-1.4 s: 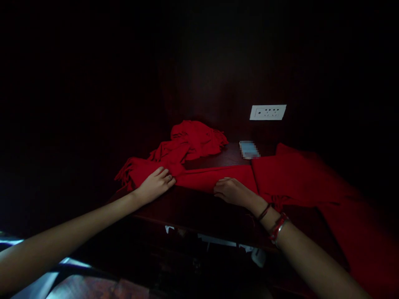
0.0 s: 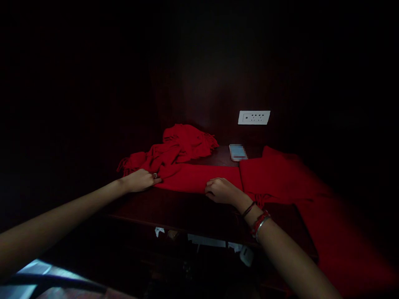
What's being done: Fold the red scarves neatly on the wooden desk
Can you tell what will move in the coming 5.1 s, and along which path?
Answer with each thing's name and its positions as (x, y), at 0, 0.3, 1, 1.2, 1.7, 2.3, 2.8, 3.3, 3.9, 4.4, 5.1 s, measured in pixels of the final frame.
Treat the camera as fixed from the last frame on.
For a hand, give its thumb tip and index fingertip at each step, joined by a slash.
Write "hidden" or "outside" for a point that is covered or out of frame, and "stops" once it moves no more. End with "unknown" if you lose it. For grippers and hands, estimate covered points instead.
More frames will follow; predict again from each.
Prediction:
red fringed scarf: (198, 178) (193, 180) (197, 179) (199, 181) (195, 180) (215, 181) (204, 182) (196, 183) (205, 180) (206, 181) (208, 175)
left hand: (152, 180)/(158, 181) (155, 188)/(158, 183) (196, 188)/(198, 176) (210, 179)/(211, 170) (215, 184)/(214, 172) (235, 183)/(233, 172) (217, 176)/(213, 166) (214, 172)/(212, 164) (223, 180)/(223, 168) (221, 182)/(224, 173) (221, 183)/(234, 179)
right hand: (209, 194)/(208, 195) (208, 196)/(206, 194) (211, 191)/(210, 178) (218, 184)/(217, 173) (283, 176)/(288, 180) (340, 158)/(343, 155) (246, 162)/(248, 158) (248, 179)/(255, 170) (296, 169)/(303, 154) (234, 180)/(233, 172) (271, 168)/(276, 154)

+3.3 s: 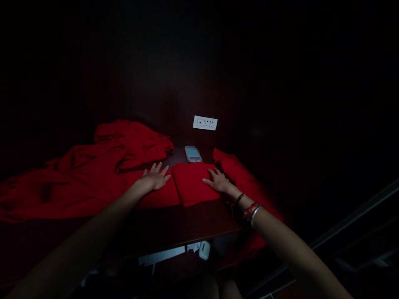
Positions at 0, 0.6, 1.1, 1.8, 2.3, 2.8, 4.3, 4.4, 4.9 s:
red fringed scarf: (150, 190) (161, 186) (162, 186) (165, 179) (165, 178) (167, 178) (164, 183) stops
left hand: (171, 175)/(168, 167) (181, 182)/(181, 170) (179, 185)/(182, 175) (180, 185)/(192, 180) (185, 180)/(184, 183) (184, 185)/(181, 186) (185, 193)/(186, 181) (184, 193)/(186, 180) (181, 194)/(179, 176)
right hand: (204, 177)/(209, 168) (237, 165)/(239, 153) (192, 180)/(191, 173) (221, 166)/(223, 154) (204, 177)/(205, 170) (201, 195)/(196, 187) (204, 184)/(200, 184) (199, 185)/(195, 178) (197, 193)/(195, 183)

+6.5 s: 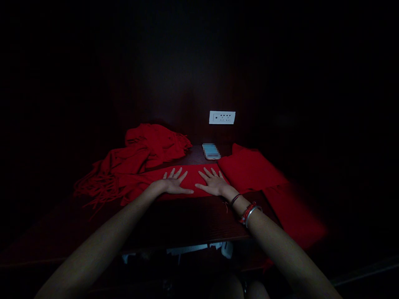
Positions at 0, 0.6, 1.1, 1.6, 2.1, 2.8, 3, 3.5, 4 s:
red fringed scarf: (189, 180) (189, 181) (189, 181) (186, 181) (185, 179) (182, 174) (179, 181) (177, 181) (179, 177)
left hand: (193, 193)/(186, 173) (186, 185)/(187, 174) (178, 198)/(182, 190) (159, 191)/(171, 190) (161, 184)/(163, 185) (88, 162)/(97, 156) (79, 202)/(92, 200) (140, 201)/(156, 197) (122, 186)/(131, 183)
right hand: (196, 185)/(199, 172) (196, 186)/(196, 175) (195, 189)/(195, 175) (194, 194)/(192, 180) (190, 193)/(189, 191) (193, 185)/(195, 187) (191, 192)/(191, 193) (190, 190)/(190, 191) (189, 188)/(190, 190)

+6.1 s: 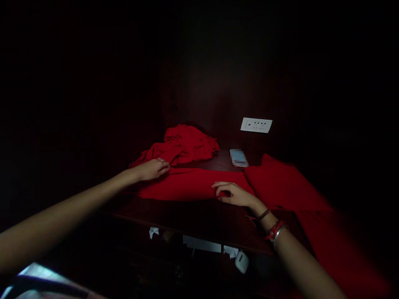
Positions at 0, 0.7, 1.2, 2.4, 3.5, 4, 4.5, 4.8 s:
left hand: (167, 176)/(170, 175) (184, 185)/(185, 173) (175, 189)/(180, 179) (151, 191)/(157, 188) (138, 197)/(143, 201) unknown
right hand: (220, 199)/(218, 199) (211, 200)/(205, 187) unknown

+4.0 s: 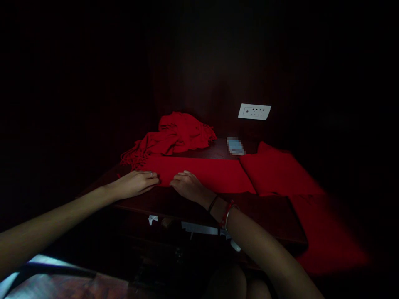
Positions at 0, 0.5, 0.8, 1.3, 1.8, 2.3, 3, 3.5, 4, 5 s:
right hand: (173, 186)/(174, 188) (173, 192)/(171, 192) (172, 187)/(171, 184) (178, 186)/(181, 171) (178, 185)/(186, 169) (186, 182)/(194, 167) (201, 174)/(208, 164) (300, 168)/(303, 172) (297, 166)/(299, 164) (208, 160)/(212, 160)

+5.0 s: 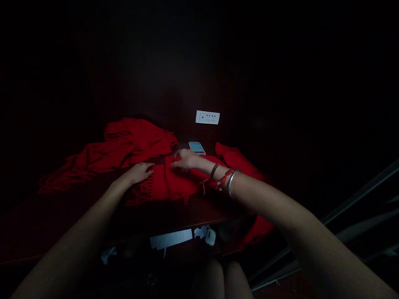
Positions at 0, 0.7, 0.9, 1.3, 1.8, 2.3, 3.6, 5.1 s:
red fringed scarf: (173, 179) (182, 175) (181, 175) (179, 175) (175, 175) (179, 175) (120, 180) (147, 173)
left hand: (153, 170)/(155, 164) (168, 173)/(164, 159) (165, 173)/(163, 160) (155, 167)/(158, 156) (160, 162)/(162, 155) (171, 172)/(167, 158) (121, 164)/(120, 149) (156, 171)/(158, 157)
right hand: (173, 164)/(177, 163) (214, 169)/(217, 161) (220, 174)/(218, 162) (178, 189)/(175, 166) (192, 185)/(190, 168) unknown

